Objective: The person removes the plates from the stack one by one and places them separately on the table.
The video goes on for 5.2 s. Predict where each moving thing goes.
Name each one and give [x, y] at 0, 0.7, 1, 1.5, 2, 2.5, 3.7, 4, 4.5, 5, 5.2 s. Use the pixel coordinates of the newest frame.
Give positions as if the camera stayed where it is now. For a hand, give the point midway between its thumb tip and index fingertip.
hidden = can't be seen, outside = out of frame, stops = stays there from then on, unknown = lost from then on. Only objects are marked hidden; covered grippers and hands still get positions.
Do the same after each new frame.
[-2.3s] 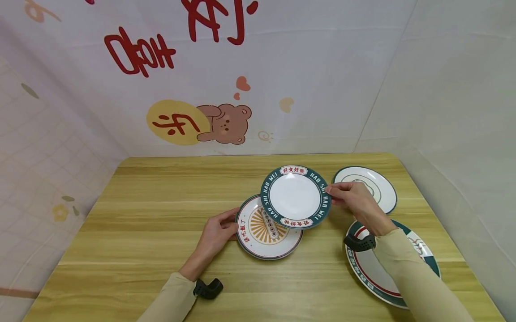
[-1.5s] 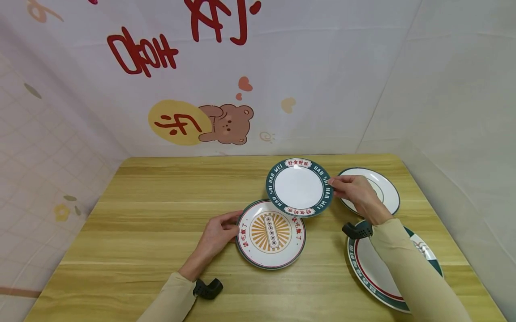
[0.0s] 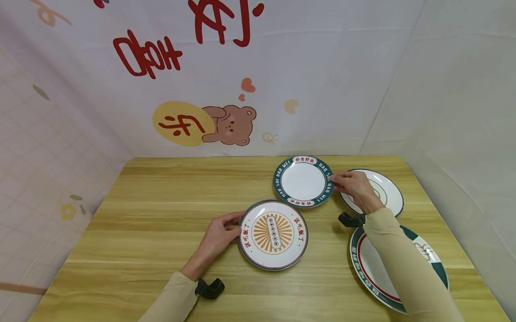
white plate with orange sunburst: [273, 234] [273, 234] [273, 234] [273, 234] [273, 234] [273, 234] [273, 234] [273, 234] [273, 234] [273, 234] [266, 243]
left hand: [243, 223] [243, 225] [242, 226] [241, 227] [241, 227] [240, 227] [239, 229] stops
right hand: [334, 177] [331, 179] [331, 181] [329, 182] [329, 184] [330, 181] [311, 204] [305, 216] [302, 226] [301, 234] [300, 234]

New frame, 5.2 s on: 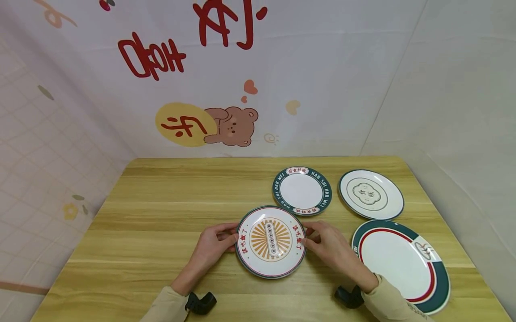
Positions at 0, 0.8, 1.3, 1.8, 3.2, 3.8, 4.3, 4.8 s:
white plate with orange sunburst: [271, 241] [270, 241] [270, 241] [268, 241] [267, 240] [266, 241] [264, 243] [260, 239]
left hand: [239, 232] [239, 233] [239, 233] [238, 233] [235, 233] [235, 233] [233, 235] [228, 233]

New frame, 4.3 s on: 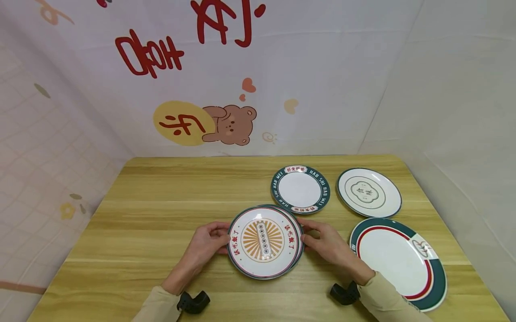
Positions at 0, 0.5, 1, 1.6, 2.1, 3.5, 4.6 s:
white plate with orange sunburst: [263, 241] [259, 237] [252, 226] [250, 210] [247, 200] [238, 186] [240, 187]
left hand: [231, 233] [226, 231] [219, 223] [218, 210] [215, 200] [210, 185] [212, 185]

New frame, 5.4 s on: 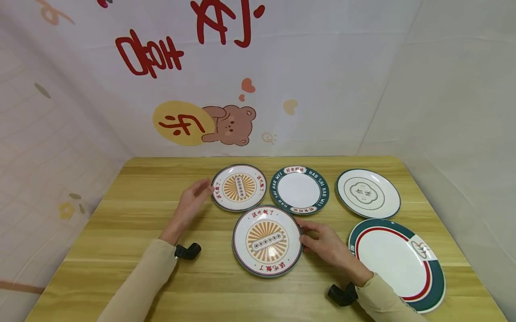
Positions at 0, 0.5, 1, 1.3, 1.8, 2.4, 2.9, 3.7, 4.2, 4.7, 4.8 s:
left hand: [210, 184] [220, 199] [230, 221] [235, 232] [236, 236] stops

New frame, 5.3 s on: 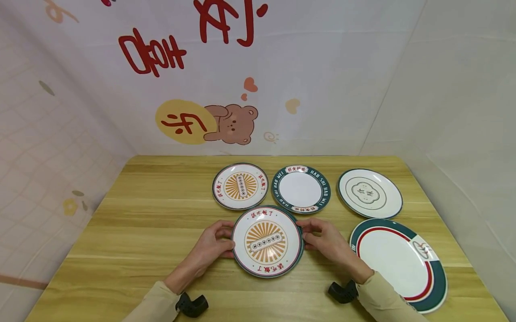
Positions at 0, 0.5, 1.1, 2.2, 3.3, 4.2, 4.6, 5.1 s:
white plate with orange sunburst: [266, 242] [264, 243] [260, 246] [252, 248] [228, 232] [205, 218] [199, 214] [190, 206]
left hand: [235, 236] [234, 237] [229, 236] [219, 238] [194, 228] [171, 214] [165, 208] [157, 202]

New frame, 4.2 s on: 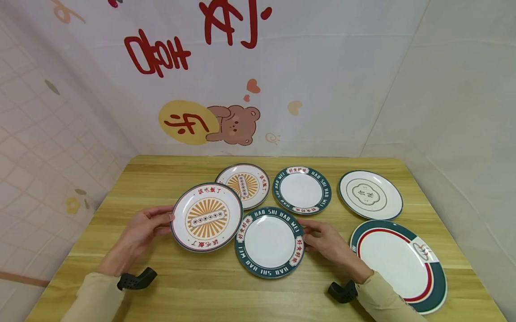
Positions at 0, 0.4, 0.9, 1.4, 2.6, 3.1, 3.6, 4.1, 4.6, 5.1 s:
white plate with orange sunburst: [207, 217] [201, 213] [193, 206] [187, 200] [182, 193] stops
left hand: [173, 213] [167, 207] [160, 201] [156, 195] [154, 191] [151, 191] [158, 194] [198, 213] [226, 231] [233, 233]

